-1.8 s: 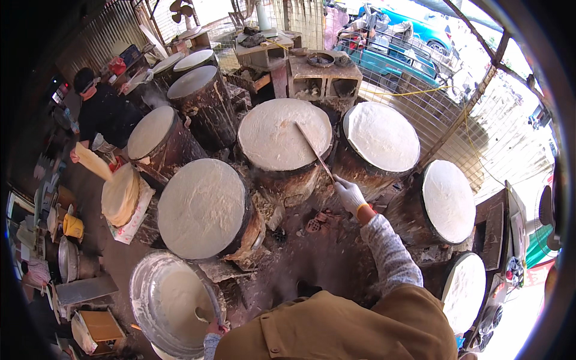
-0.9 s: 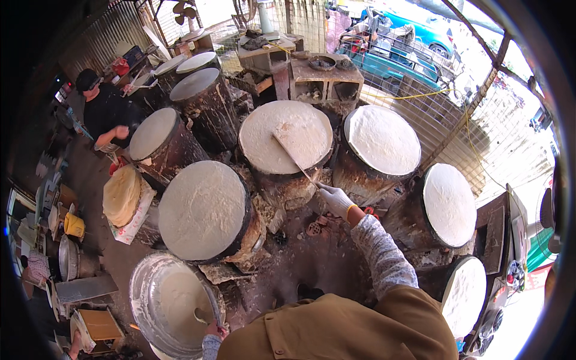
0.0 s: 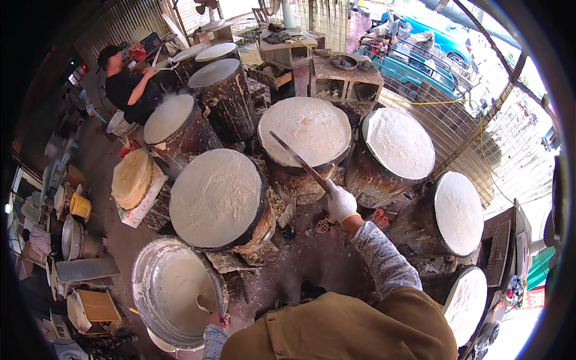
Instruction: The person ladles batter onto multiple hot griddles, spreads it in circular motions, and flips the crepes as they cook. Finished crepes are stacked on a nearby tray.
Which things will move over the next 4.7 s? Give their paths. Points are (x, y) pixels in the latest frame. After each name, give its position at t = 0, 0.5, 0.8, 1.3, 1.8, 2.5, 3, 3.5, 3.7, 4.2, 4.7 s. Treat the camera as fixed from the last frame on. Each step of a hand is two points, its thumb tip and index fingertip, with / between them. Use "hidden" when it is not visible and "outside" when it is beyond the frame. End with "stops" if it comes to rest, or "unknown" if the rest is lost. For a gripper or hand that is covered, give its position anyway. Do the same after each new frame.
long wooden spatula: (302, 164) (286, 157) (285, 143) (311, 143) (310, 140) (304, 141) (306, 134) (331, 137) (334, 133) (313, 149) (298, 178)
right hand: (327, 194)/(325, 179) (319, 188)/(313, 169) (317, 173)/(312, 155) (337, 176)/(332, 159) (339, 175)/(333, 156) (332, 174)/(327, 155) (332, 162)/(328, 147) (346, 169)/(347, 154) (346, 160)/(348, 149) (333, 179)/(333, 171) (318, 210)/(316, 204)

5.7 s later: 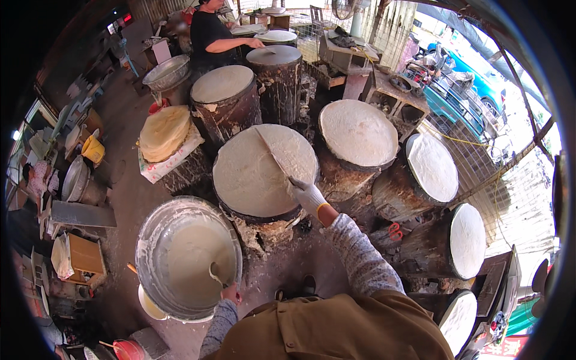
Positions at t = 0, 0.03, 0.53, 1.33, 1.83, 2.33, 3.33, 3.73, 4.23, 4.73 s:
long wooden spatula: (276, 160) (273, 159) (271, 190) (290, 189) (277, 197) (272, 209) (312, 174) (298, 180) (191, 264) (163, 325)
metal ladle: (217, 277) (217, 278) (216, 276) (216, 278) (213, 277) (217, 276) (214, 278) (215, 278) (205, 291) (197, 295)
left hand: (234, 281)/(236, 291) (233, 281)/(235, 291) (229, 279)/(231, 287) (229, 282)/(229, 288) (229, 282)/(228, 288) (229, 280)/(229, 287) (228, 282)/(227, 289) (228, 283)/(227, 290) (214, 303)/(223, 309) (217, 313)/(215, 306)
right hand: (293, 188)/(291, 179) (291, 187)/(288, 179) (302, 215)/(295, 208) (317, 221)/(311, 213) (305, 225)/(299, 217) (303, 230)/(293, 223) (336, 206)/(327, 199) (323, 205)/(314, 205) (232, 273)/(222, 273) (167, 324)/(167, 323)

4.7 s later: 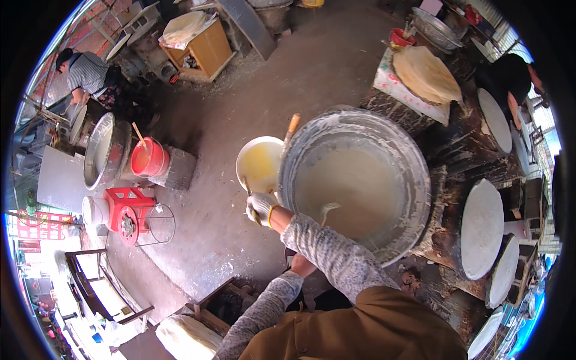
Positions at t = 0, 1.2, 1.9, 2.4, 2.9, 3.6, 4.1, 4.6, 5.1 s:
long wooden spatula: (249, 193) (427, 227) (478, 242) (476, 236) (478, 252) (487, 254) (491, 256) (487, 273) (483, 288)
metal ladle: (324, 218) (318, 217) (328, 223) (325, 220) (329, 222) (330, 222) (326, 220) (331, 222) (393, 184)
left hand: (323, 255)/(324, 244) (313, 236)/(309, 245) (320, 240)/(319, 249) (318, 240)/(315, 249) (323, 239)/(319, 249) (322, 238)/(320, 249) (318, 235)/(315, 243) (324, 235)/(319, 244) (387, 216)/(380, 228)
right hand: (254, 198)/(257, 198) (436, 276)/(426, 256) (460, 278)/(463, 270) (454, 281)/(467, 265) (454, 289)/(467, 276) (462, 286)/(474, 276) (468, 284)/(477, 276) (466, 297)/(473, 290) (463, 306)/(465, 299)

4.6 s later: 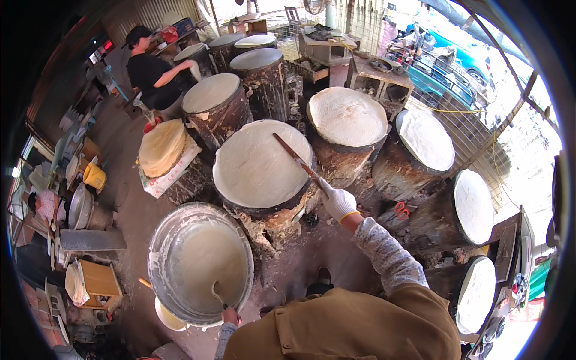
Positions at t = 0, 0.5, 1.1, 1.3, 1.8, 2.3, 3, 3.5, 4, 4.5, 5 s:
long wooden spatula: (301, 163) (311, 173) (335, 250) (413, 280) (472, 336) (497, 333) (464, 266) (474, 277) (461, 346) outside (407, 358)
metal ladle: (219, 296) (159, 272) (242, 289) (330, 339) (407, 344) (456, 337) (465, 284) (468, 280) (449, 310) (435, 342) (405, 356)
thin round pale crepe: (476, 294) (476, 294) (476, 294) (476, 294) (476, 294) (485, 293) (478, 296) (487, 300) (474, 359) outside outside
left hand: (229, 305)/(232, 311) (185, 278)/(193, 285) (203, 264)/(207, 273) (285, 332)/(287, 340) (471, 357)/outside (456, 338)/(458, 334) (445, 327)/(447, 318) (447, 329)/(448, 320) (423, 348)/(424, 340) outside outside
right hand: (319, 194)/(318, 181) (321, 204)/(320, 197) (327, 294)/(329, 285) (393, 299)/(391, 296) (469, 327)/(459, 337) (481, 329)/(477, 331) (464, 286)/(464, 288) (476, 303)/(477, 303) outside outside outside

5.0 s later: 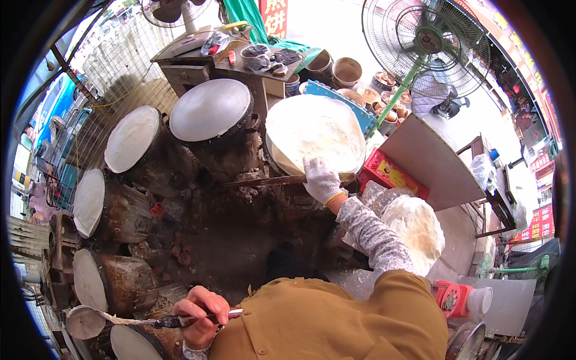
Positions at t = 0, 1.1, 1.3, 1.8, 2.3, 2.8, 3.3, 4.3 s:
long wooden spatula: (275, 181) (481, 192) (453, 249) (413, 230) (346, 262) outside outside (135, 244)
metal ladle: (140, 321) (375, 280) (407, 271) (320, 354) outside outside outside outside
thin round pale crepe: (315, 134) (418, 215) (408, 240) (411, 237) (411, 237) hidden hidden hidden
thin round white crepe: (311, 141) (414, 214) (406, 240) (410, 239) (410, 239) hidden hidden hidden
left hand: (207, 326)/(200, 315) (390, 297)/(392, 283) (410, 294)/(414, 279) (345, 327)/(341, 314) outside outside outside (272, 359)/(276, 357)
right hand: (308, 177)/(307, 159) (462, 219)/(456, 218) (442, 252)/(438, 252) (420, 260)/(419, 264) (376, 275)/(376, 274) (272, 347)/(259, 345) (241, 359)/(238, 354) (154, 270)/(150, 268)

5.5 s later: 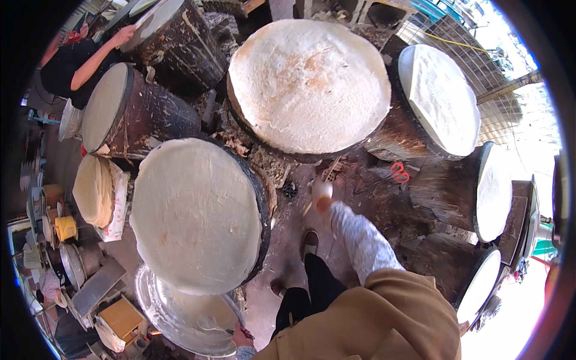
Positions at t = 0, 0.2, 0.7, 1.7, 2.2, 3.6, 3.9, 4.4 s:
long wooden spatula: (330, 169) (344, 205) (355, 8) hidden (240, 124) (149, 273) (152, 264) (122, 274)
metal ladle: (223, 329) (221, 327) (220, 322) (224, 312) stops
round crepe with browned centre: (309, 85) (309, 85) (307, 81) (105, 145) (205, 198) (202, 207) (204, 204) (196, 239)
thin round cream-coloured crepe: (195, 216) (195, 216) (195, 216) (195, 216) (195, 216) (195, 216) (197, 219) (199, 238)
left hand: (235, 321)/(239, 330) (237, 318)/(241, 326) (234, 310)/(239, 317) (245, 306)/(248, 311) (247, 307)/(249, 310) (251, 309)/(253, 313) (248, 313)/(251, 319) (247, 313)/(249, 318)
right hand: (320, 173)/(312, 179) (316, 240)/(312, 237) (371, 54)/(380, 58) unknown

